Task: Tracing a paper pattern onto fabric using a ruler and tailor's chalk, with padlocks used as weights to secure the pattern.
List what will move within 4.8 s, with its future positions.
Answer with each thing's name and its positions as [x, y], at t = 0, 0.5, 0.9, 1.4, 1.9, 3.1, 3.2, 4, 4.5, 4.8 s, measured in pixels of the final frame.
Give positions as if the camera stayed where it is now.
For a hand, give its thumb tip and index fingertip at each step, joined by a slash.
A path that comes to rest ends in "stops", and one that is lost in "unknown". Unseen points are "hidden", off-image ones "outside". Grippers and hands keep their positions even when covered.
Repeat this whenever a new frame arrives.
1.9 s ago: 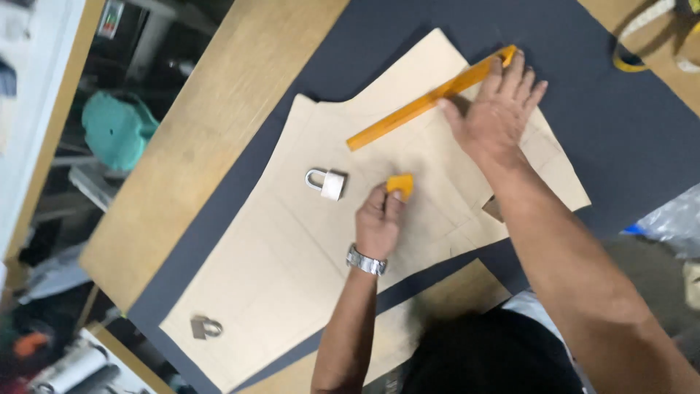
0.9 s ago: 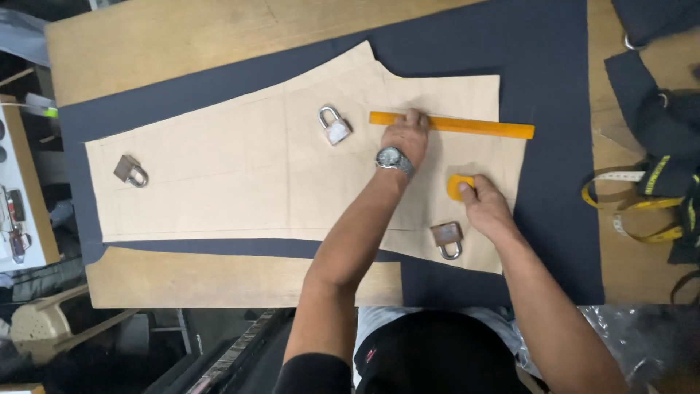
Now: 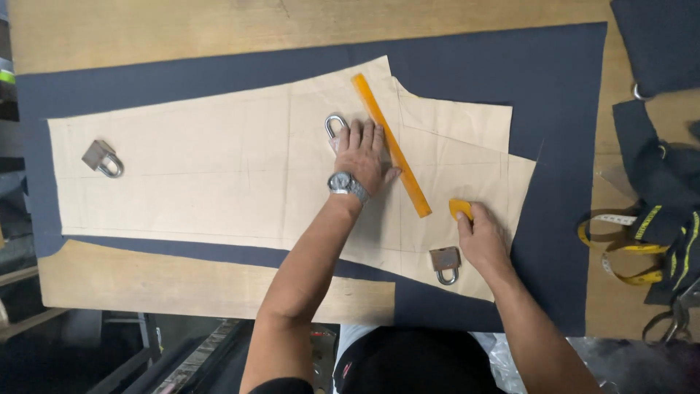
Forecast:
orange ruler: [392, 146] [391, 118] [389, 110] [387, 103] stops
yellow tailor's chalk: [460, 209] [451, 124] [415, 67] [401, 50] [401, 52] [422, 79] [413, 74] [398, 63] [397, 62] [392, 48]
left hand: [400, 172]/[379, 128] [402, 147]/[382, 93] [401, 139]/[386, 83] stops
right hand: [462, 210]/[464, 220] [453, 125]/[459, 128] [418, 60]/[421, 70] [402, 41]/[405, 51] [400, 41]/[404, 48] [422, 69]/[439, 63] [417, 65]/[413, 74] [397, 56]/[402, 67] [395, 56]/[405, 64] [393, 41]/[396, 50]

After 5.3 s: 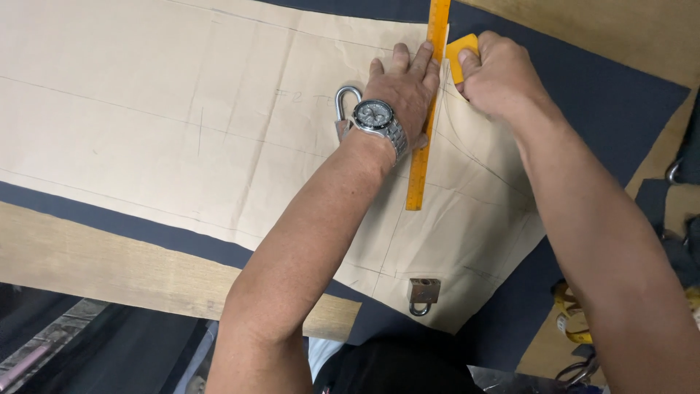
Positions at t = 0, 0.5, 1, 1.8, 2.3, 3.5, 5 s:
orange ruler: [430, 96] [431, 95] [433, 99] [434, 105] [436, 114] [447, 126] [450, 131]
yellow tailor's chalk: [463, 57] [463, 64] [465, 69] [463, 76] [463, 82] [469, 103] [477, 115]
beige paper trouser pattern: [291, 149] [292, 153] [293, 151] [298, 160] [297, 163] [303, 179] [310, 195]
left hand: [425, 144]/[436, 61] [427, 143]/[440, 61] [432, 152]/[439, 70] [438, 160]/[436, 82] [448, 166]/[436, 93] [471, 177]/[444, 114] [475, 179]/[447, 120]
right hand: [464, 50]/[467, 70] [462, 58]/[472, 75] [462, 66]/[475, 83] [459, 82]/[469, 83] [460, 89]/[475, 98] [468, 111]/[486, 118] [476, 121]/[490, 130]

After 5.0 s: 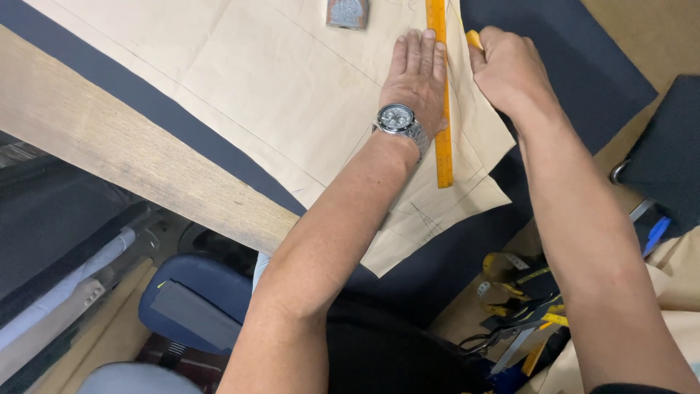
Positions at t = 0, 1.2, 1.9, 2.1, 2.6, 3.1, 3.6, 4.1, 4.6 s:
orange ruler: [441, 66] [447, 90] [450, 97] [453, 102] [470, 121] [496, 143] [502, 145] [502, 145] [483, 124]
yellow tailor's chalk: [475, 42] [476, 58] [476, 76] [482, 98] [533, 112] [445, 217] [401, 228] stops
rusty brown and pink padlock: [365, 222] [365, 222] [365, 222] [365, 222] [365, 222] [365, 222] [357, 233] [309, 119] hidden
beige paper trouser pattern: [279, 49] [295, 69] [304, 66] [310, 70] [294, 30] stops
left hand: [451, 119]/[443, 45] [466, 129]/[445, 68] [472, 135]/[447, 84] [466, 131]/[447, 85] [480, 143]/[448, 93] [423, 88]/[437, 82] [349, 229]/[372, 238] [307, 129]/[349, 113] [390, 92]/[407, 68]
right hand: [472, 48]/[481, 64] [471, 68]/[482, 72] [470, 89]/[483, 88] [480, 107]/[494, 111] [539, 113]/[558, 123] [451, 222]/[443, 211] [406, 233]/[401, 232] [407, 235]/[408, 234] [406, 232]/[401, 229]

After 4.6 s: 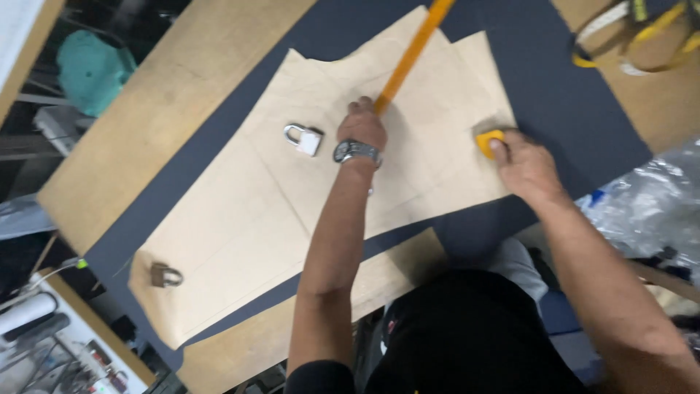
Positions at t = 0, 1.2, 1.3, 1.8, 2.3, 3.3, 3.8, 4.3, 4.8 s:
orange ruler: [413, 53] [451, 122] [453, 124] stops
yellow tailor's chalk: [491, 142] [519, 107] [517, 105] [572, 126] [577, 117] [577, 117] [577, 117] [578, 122] [527, 119]
left hand: [373, 120]/[363, 102] [466, 181]/[453, 135] [467, 179]/[453, 131] [443, 181]/[426, 151] [397, 234]/[363, 216] [400, 227]/[367, 208] [463, 170]/[449, 129] [470, 174]/[455, 120] [470, 172]/[454, 119]
right hand: [494, 141]/[499, 141] [528, 98]/[532, 97] [530, 94]/[520, 108] [588, 122]/[598, 108] [557, 141]/[594, 108] [510, 95]/[526, 53] [510, 156]/[512, 121] [566, 135]/[590, 108] [533, 113]/[538, 114]

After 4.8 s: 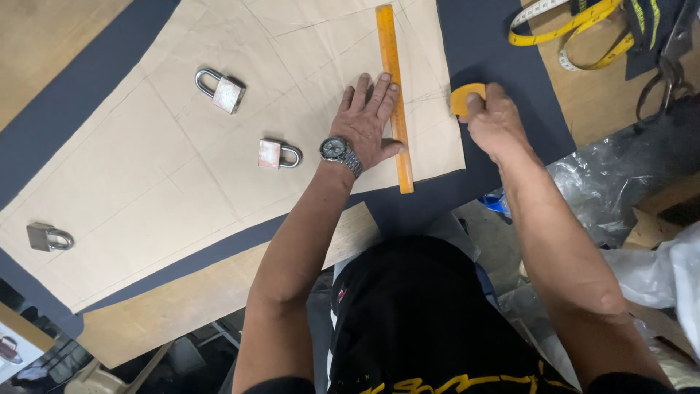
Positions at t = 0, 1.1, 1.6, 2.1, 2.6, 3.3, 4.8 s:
orange ruler: [395, 98] [397, 96] [397, 93] [396, 97] [396, 97] [398, 102] [404, 115]
yellow tailor's chalk: [467, 100] [444, 113] [438, 99] [426, 107] [418, 88] [472, 141] [491, 132]
left hand: [404, 150]/[394, 89] [408, 146]/[396, 85] [410, 147]/[395, 84] [409, 147]/[395, 84] [408, 148]/[396, 85] [417, 129]/[397, 85] [279, 175]/[286, 149]
right hand: [473, 95]/[478, 95] [441, 122]/[431, 120] [439, 107]/[435, 117] [422, 116]/[424, 126] [414, 89]/[422, 105] [476, 138]/[472, 142] [496, 130]/[503, 124]

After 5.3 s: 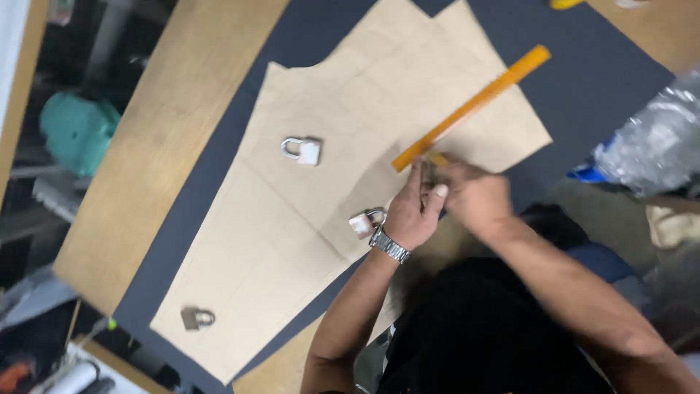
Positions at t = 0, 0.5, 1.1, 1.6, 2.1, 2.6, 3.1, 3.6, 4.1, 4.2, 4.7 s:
yellow tailor's chalk: [437, 161] [367, 183] [368, 181] [369, 180] [369, 180] [369, 180] [365, 182] [350, 163] [364, 54] stops
shiny silver padlock: [303, 151] [303, 151] [372, 187] [439, 206] stops
dark grey-brown padlock: [197, 318] [197, 318] [197, 318] [197, 318] [200, 309] [223, 304] [236, 324] [236, 324] hidden hidden hidden
beige paper trouser pattern: [317, 192] [317, 192] [317, 192] [317, 192] [317, 192] [317, 192] [317, 192] [317, 192] [317, 192] [317, 192] [320, 178]
left hand: [443, 191]/[417, 159] [368, 181]/[360, 172] [363, 195]/[367, 173] [340, 220]/[328, 212] [206, 307]/[195, 305] [227, 299]/[218, 300] [375, 193]/[351, 169] [352, 165]/[346, 159] [365, 54]/[361, 49] [365, 48]/[360, 48] [361, 50]/[351, 45]
right hand: [435, 172]/[438, 171] [440, 112]/[492, 75] [434, 119]/[493, 79] [445, 125]/[445, 118] unknown

